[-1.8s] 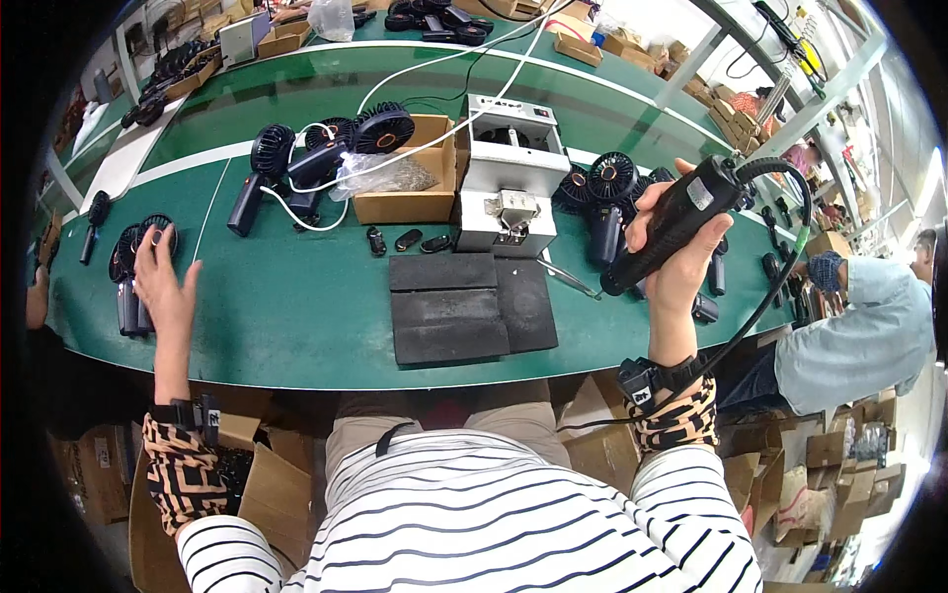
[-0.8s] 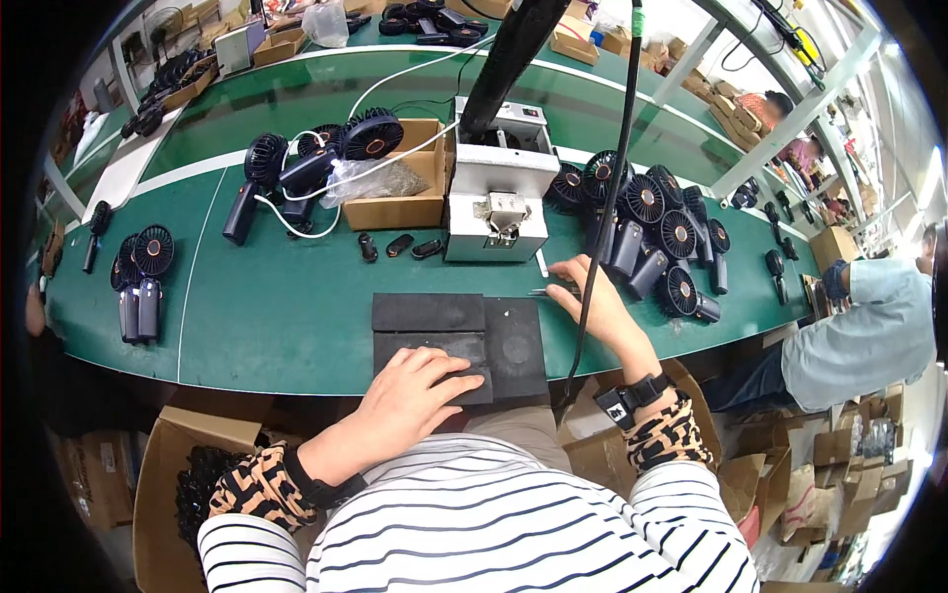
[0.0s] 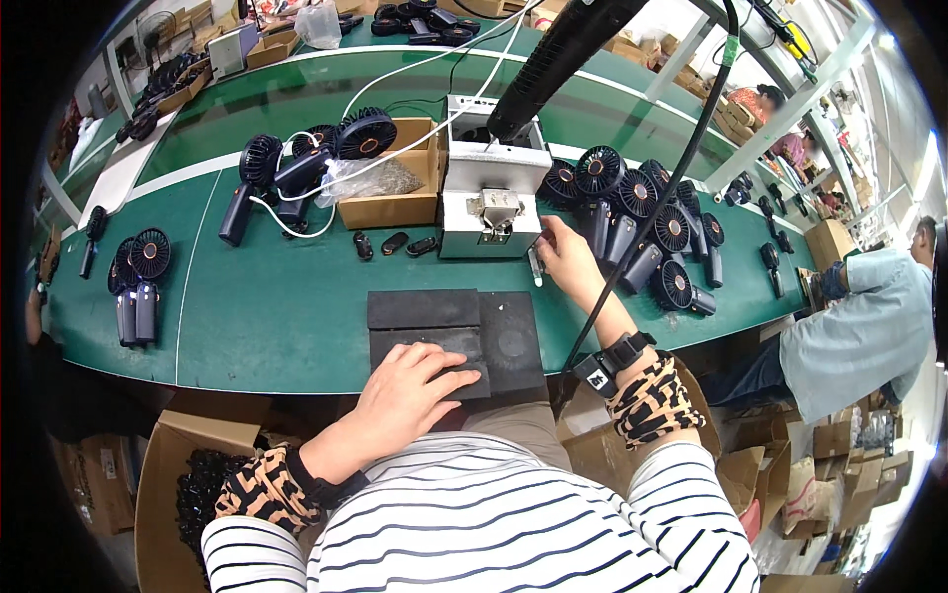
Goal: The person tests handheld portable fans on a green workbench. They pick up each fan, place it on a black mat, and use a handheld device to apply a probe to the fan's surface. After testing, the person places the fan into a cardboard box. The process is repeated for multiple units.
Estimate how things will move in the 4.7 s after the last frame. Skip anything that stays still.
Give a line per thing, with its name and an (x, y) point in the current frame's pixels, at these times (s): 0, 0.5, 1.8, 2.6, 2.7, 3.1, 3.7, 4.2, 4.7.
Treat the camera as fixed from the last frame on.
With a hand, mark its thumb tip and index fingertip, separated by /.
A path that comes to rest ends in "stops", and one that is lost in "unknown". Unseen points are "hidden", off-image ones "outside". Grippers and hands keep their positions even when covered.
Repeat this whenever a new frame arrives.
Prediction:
black electric screwdriver: (555, 62) (555, 62) (555, 62) (568, 55) (567, 41) (566, 119) (545, 147) (532, 203) (540, 237)
black foam mat: (455, 344) (456, 308) (447, 312) stops
navy handheld fan: (597, 197) (597, 197) (547, 267) (481, 303) stops
left hand: (454, 405)/(474, 377) (459, 368)/(474, 336) (322, 499)/(326, 500) (406, 389)/(401, 359) (451, 353)/(443, 307) (465, 327)/(459, 281) stops
right hand: (538, 239)/(540, 224) (595, 166)/(629, 129) (598, 256)/(614, 229) (558, 74)/(591, 28) (553, 41)/(571, 13) (582, 83)/(574, 58) (613, 119)/(544, 71) (610, 207)/(525, 122) (615, 258)/(522, 175)

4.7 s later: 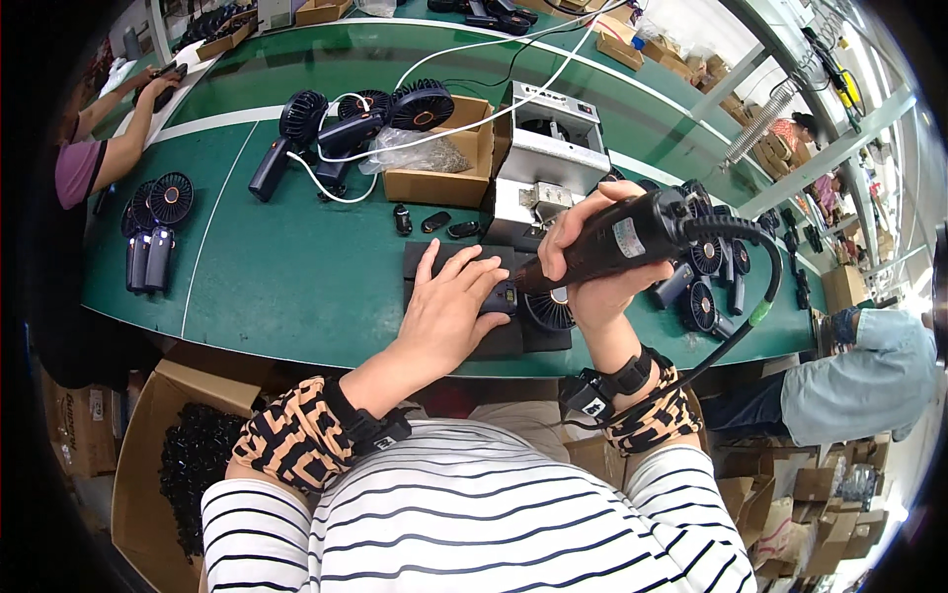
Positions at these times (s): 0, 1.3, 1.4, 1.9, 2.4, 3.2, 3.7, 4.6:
black electric screwdriver: (607, 243) (624, 252) (622, 259) (617, 302) (662, 258) (649, 257) (739, 254) (720, 251)
navy handheld fan: (518, 298) (520, 299) (519, 298) (521, 300) (435, 259) (172, 225) (176, 235) (176, 235)
navy handheld fan: hidden hidden hidden hidden hidden hidden (680, 229) (541, 311)
left hand: (499, 319)/(502, 275) (498, 317)/(503, 270) (498, 319)/(505, 272) (498, 320)/(513, 272) (438, 274)/(421, 249) (180, 250)/(160, 226) (610, 326)/(617, 301) (483, 313)/(503, 274)
right hand: (677, 276)/(592, 176) (701, 298)/(614, 168) (698, 308)/(608, 181) (672, 339)/(598, 207) (746, 279)/(675, 182) (720, 269)/(659, 187) (803, 271)/(766, 203) (783, 255)/(738, 187)

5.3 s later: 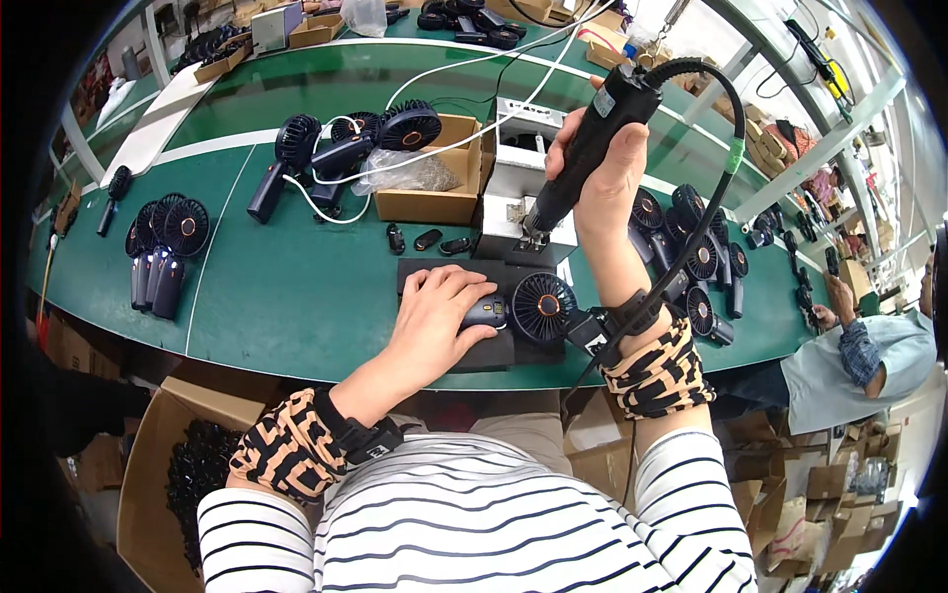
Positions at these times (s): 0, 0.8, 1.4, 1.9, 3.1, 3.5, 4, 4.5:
black electric screwdriver: (592, 148) (576, 227) (620, 151) (611, 213) (612, 253) (623, 260) stops
left hand: (490, 335)/(488, 286) (490, 333)/(490, 289) (491, 333)/(490, 289) (491, 331)/(491, 286) (495, 335)/(493, 297) (511, 336)/(502, 317) (504, 339)/(501, 332) (489, 325)/(489, 279)
right hand: (649, 133)/(592, 80) (646, 248)/(562, 162) (685, 160)/(629, 77) (691, 228)/(606, 124) (702, 285)/(611, 157) (727, 302)/(621, 153) (731, 307)/(616, 157) (713, 306)/(614, 156)

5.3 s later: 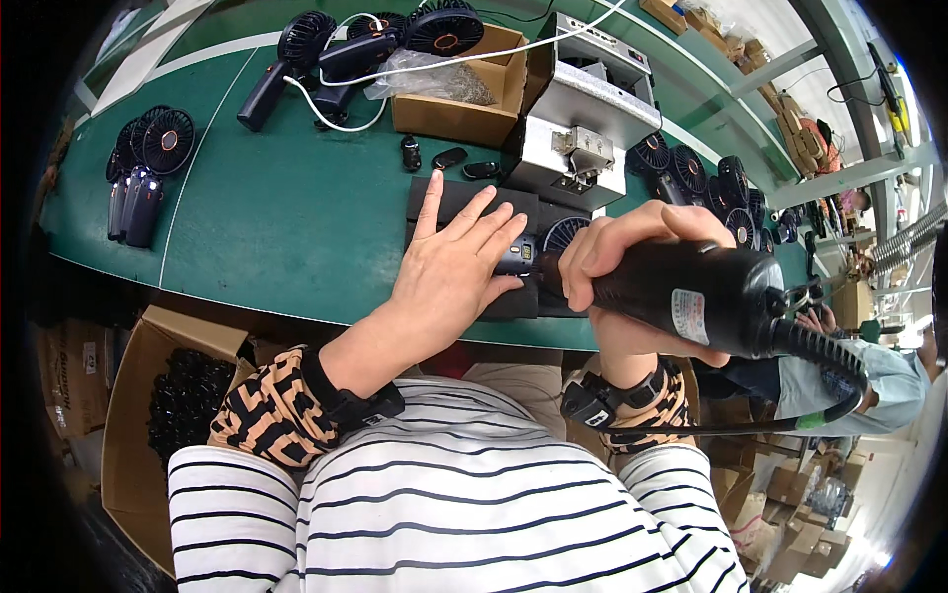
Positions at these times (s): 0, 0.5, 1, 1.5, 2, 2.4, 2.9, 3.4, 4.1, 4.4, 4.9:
black electric screwdriver: (667, 294) (788, 264) (700, 234) (684, 220) (714, 215) (795, 217) (810, 275) (808, 284) (706, 92) (685, 91) (676, 154)
navy handheld fan: (156, 173) (156, 173) (156, 173) (158, 167) (130, 140) hidden hidden hidden hidden hidden hidden
navy handheld fan: (536, 255) (518, 218) (387, 168) (174, 178) (145, 146) (122, 142) stops
navy handheld fan: (658, 169) (658, 169) (658, 169) (658, 169) (658, 169) (658, 169) (653, 174) (654, 263) (535, 252) stops
navy handheld fan: (142, 169) (142, 169) (142, 169) (139, 168) (116, 143) hidden hidden hidden hidden hidden hidden
navy handheld fan: (124, 176) (124, 176) (124, 176) (120, 180) (105, 158) hidden hidden hidden hidden hidden hidden
left hand: (511, 275)/(519, 219) (486, 247)/(481, 196) (388, 200)/(372, 180) (185, 204)/(164, 185) (145, 177)/(131, 159) (297, 111)/(305, 73) (665, 223)/(678, 209) (592, 244)/(637, 241) (497, 270)/(504, 220) (506, 268)/(512, 214) (504, 266)/(512, 219)
right hand: (753, 375)/(682, 177) (869, 344)/(817, 152) (800, 273)/(723, 135) (777, 245)/(713, 137) (802, 240)/(742, 139) (856, 236)/(818, 158) (852, 296)/(824, 215) (854, 303)/(823, 222) (795, 109)/(720, 16) (772, 105)/(694, 22) (770, 193)/(674, 53)

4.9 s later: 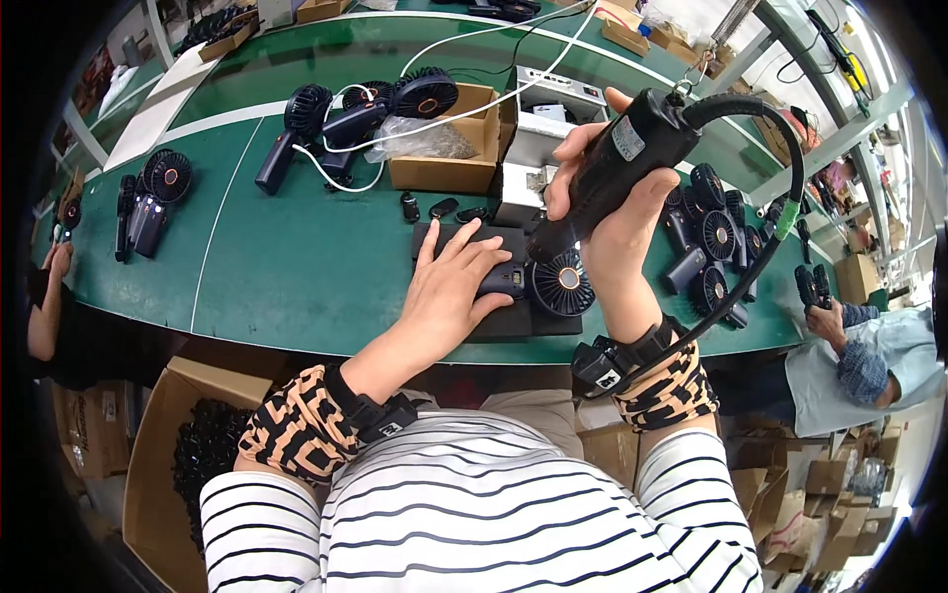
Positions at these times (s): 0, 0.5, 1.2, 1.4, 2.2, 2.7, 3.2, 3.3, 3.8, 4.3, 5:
black electric screwdriver: (613, 175) (605, 189) (634, 189) (634, 190) (605, 183) (627, 186) (678, 160) (675, 130) (630, 128) (644, 177) (608, 184)
left hand: (502, 299)/(504, 257) (504, 301)/(506, 257) (518, 285)/(512, 275) (518, 285)/(511, 275) (508, 302)/(507, 257) (519, 300)/(512, 259) (492, 328)/(504, 311) (494, 335)/(505, 322) (501, 330)/(510, 319) (493, 297)/(491, 288) (495, 293)/(492, 274)
right hand: (686, 186)/(607, 90) (683, 207)/(601, 110) (727, 225)/(614, 94) (730, 226)/(617, 95) (677, 202)/(596, 106) (705, 215)/(612, 102) (762, 187)/(678, 74) (752, 147)/(682, 55) (695, 121)/(634, 54) (727, 202)/(633, 88) (684, 196)/(597, 112)

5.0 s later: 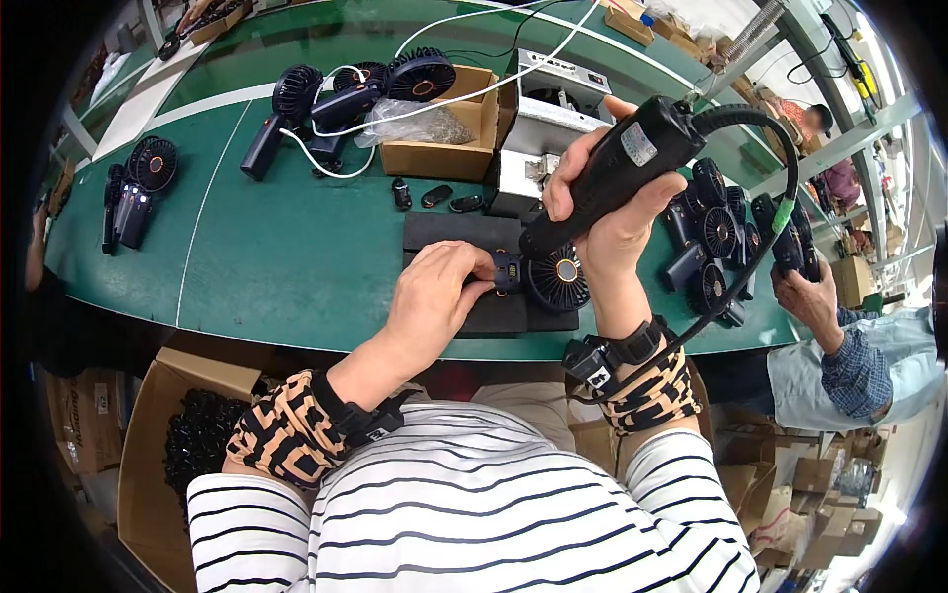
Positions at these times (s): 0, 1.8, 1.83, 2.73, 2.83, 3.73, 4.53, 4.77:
black electric screwdriver: (613, 176) (646, 229) (641, 230) (641, 225) (652, 225) (643, 224) (637, 233) (630, 280)
left hand: (487, 285)/(485, 265) (484, 286)/(492, 245) (484, 286)/(491, 246) (486, 296)/(494, 251) (492, 296)/(499, 248) (511, 303)/(505, 287) (496, 292)/(502, 247) (498, 298)/(500, 246)
right hand: (695, 194)/(603, 100) (740, 283)/(636, 121) (735, 285)/(633, 124) (732, 275)/(641, 129) (744, 280)/(651, 121) (744, 277)/(624, 113) (716, 285)/(623, 144) (720, 335)/(620, 181)

